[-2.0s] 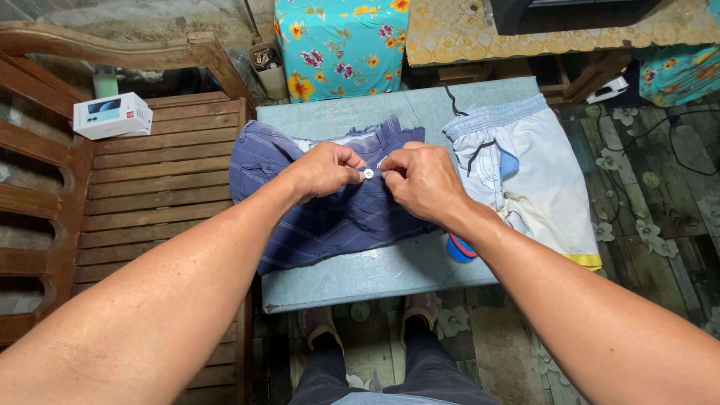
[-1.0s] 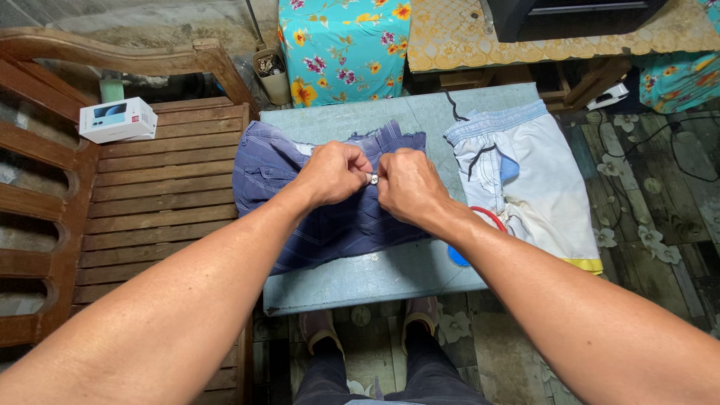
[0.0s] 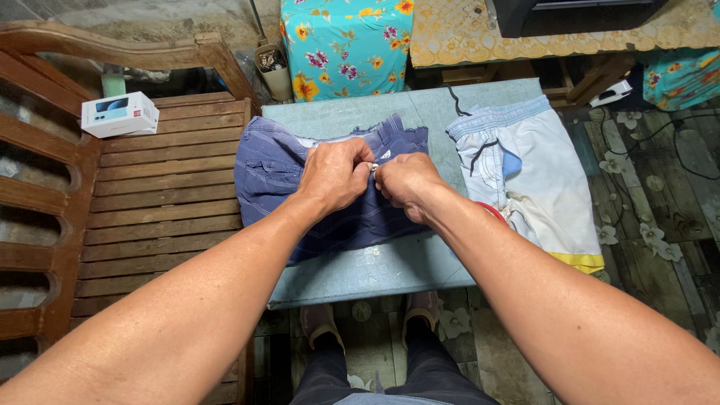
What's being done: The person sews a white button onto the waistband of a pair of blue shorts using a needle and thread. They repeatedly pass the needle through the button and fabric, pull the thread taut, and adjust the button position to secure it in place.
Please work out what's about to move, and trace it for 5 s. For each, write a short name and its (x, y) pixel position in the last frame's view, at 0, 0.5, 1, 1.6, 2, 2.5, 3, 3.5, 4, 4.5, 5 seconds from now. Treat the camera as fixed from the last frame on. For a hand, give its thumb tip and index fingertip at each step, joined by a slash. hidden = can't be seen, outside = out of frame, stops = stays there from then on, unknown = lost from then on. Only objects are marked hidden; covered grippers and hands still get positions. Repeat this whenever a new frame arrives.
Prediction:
sewing needle with thread: hidden hidden hidden (373, 161) (378, 165) (416, 128) hidden hidden hidden hidden hidden
left hand: (365, 165)/(367, 162) (369, 164)/(372, 163) (363, 162)/(366, 161) (367, 168)/(365, 168) (372, 170)/(369, 170) (368, 175)/(369, 165) (366, 179)/(363, 173) (371, 179)/(368, 174) stops
right hand: (376, 176)/(378, 178) (376, 170)/(380, 171) (373, 169)/(377, 180) (375, 155)/(375, 159) (375, 153)/(377, 163) (423, 120)/(416, 134) (462, 116)/(459, 124) (393, 171)/(395, 162) (400, 161)/(403, 163) (406, 163)/(405, 151) (402, 155)/(405, 159)

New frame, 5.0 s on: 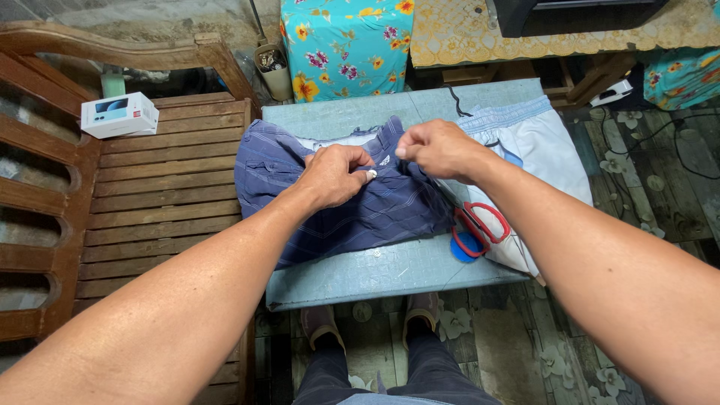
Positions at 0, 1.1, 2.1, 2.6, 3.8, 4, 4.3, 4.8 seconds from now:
sewing needle with thread: hidden (387, 158) (433, 152) (433, 151) hidden hidden (365, 165) (367, 168)
left hand: (372, 176)/(371, 173) (370, 178)/(371, 172) (366, 177)/(368, 172) (367, 175)/(365, 175) (356, 180)/(355, 181) (354, 182)/(354, 181) (357, 182)/(357, 179) (355, 176)/(356, 173)
right hand: (401, 152)/(405, 156) (397, 156)/(398, 158) (439, 152)/(442, 154) (438, 149)/(440, 151) (379, 166)/(376, 165) stops

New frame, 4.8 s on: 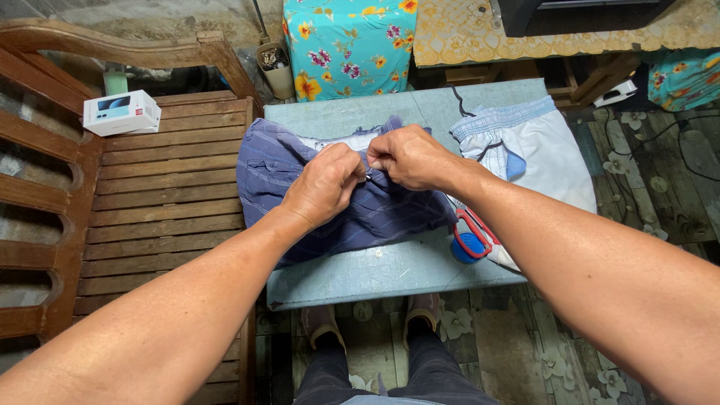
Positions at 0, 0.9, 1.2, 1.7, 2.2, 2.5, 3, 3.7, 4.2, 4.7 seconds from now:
left hand: (358, 177)/(359, 174) (362, 170)/(359, 169) (363, 165)/(362, 163) (371, 180)/(359, 164) (368, 180)/(362, 170) (367, 177)/(362, 168) (371, 181)/(363, 171) (379, 178)/(371, 167) (377, 182)/(369, 168) (374, 183)/(366, 170)
right hand: (377, 163)/(376, 161) (378, 170)/(374, 167) (377, 172)/(375, 174) (374, 171)/(371, 171) (375, 170)/(374, 166) (375, 167)/(376, 163) (376, 169)/(378, 170) (385, 174)/(388, 178) (383, 173)/(387, 173) (384, 168)/(388, 166)

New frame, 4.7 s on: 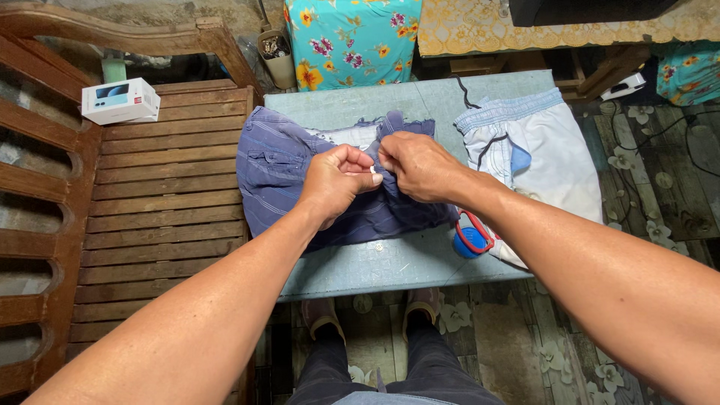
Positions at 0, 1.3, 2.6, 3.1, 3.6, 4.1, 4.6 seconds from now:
white button: (372, 170) (379, 164) (380, 166) (383, 161) (386, 156) (378, 169) (375, 169)
left hand: (379, 180)/(370, 167) (385, 173)/(377, 163) (382, 174)/(381, 158) (383, 185)/(370, 181) (388, 166)/(385, 170) (377, 176)/(375, 179) (374, 173)/(373, 174)
right hand: (389, 164)/(393, 163) (386, 168)/(391, 171) (378, 169)/(373, 162) (381, 167)/(379, 164) (390, 139)/(390, 153) (419, 105)/(411, 115) (415, 183)/(424, 164)

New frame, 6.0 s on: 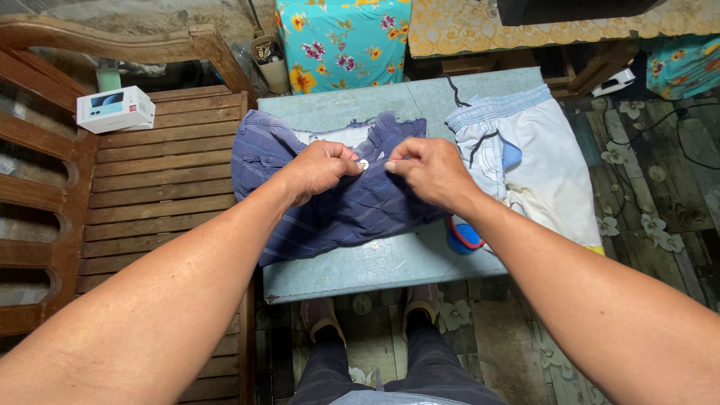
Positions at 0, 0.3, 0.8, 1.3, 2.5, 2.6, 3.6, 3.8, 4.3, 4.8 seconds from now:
sewing needle with thread: hidden hidden hidden hidden (370, 166) (369, 165) (366, 162) (365, 161) (360, 154) (369, 146)
left hand: (362, 169)/(359, 169) (359, 168)/(356, 169) (359, 170)/(357, 169) (357, 172)/(360, 169) (359, 172)/(359, 167) (361, 173)/(359, 165) (352, 158)/(348, 155) (355, 160)/(350, 156) stops
right hand: (390, 167)/(396, 166) (425, 167)/(433, 152) (392, 162)/(396, 163) (407, 163)/(408, 146) (374, 169)/(377, 168) (375, 170)/(377, 172) (364, 168)/(365, 174) (366, 166)/(362, 174) (373, 143)/(383, 145) (369, 140)/(370, 146)

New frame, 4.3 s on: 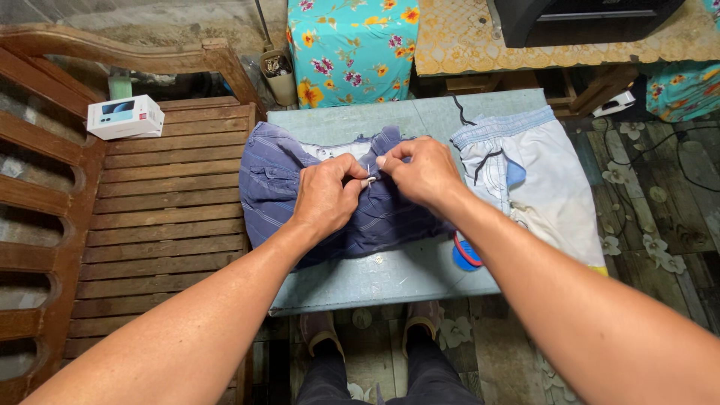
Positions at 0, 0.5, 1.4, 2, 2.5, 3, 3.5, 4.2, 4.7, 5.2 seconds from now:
white button: (371, 180) (374, 179) (376, 190) (372, 186) (377, 190) (372, 195) (376, 193) (374, 193) (373, 192) (381, 190)
sewing needle with thread: (369, 170) (378, 161) (400, 139) hidden hidden hidden hidden hidden hidden hidden
left hand: (365, 179)/(361, 174) (369, 179)/(362, 173) (367, 193)/(361, 186) (365, 190)/(361, 180) (375, 197)/(381, 184) (373, 200)/(373, 192) (377, 197)/(376, 190) (375, 197)/(376, 190) (371, 204)/(376, 191) (378, 196)/(379, 190)
right hand: (383, 160)/(392, 162) (378, 155)/(379, 161) (403, 132)/(402, 138) (454, 114)/(458, 132) (388, 184)/(394, 181) (436, 150)/(440, 152) (387, 178)/(389, 174) (400, 185)/(397, 160) (397, 166)/(400, 168) (414, 161)/(417, 165)

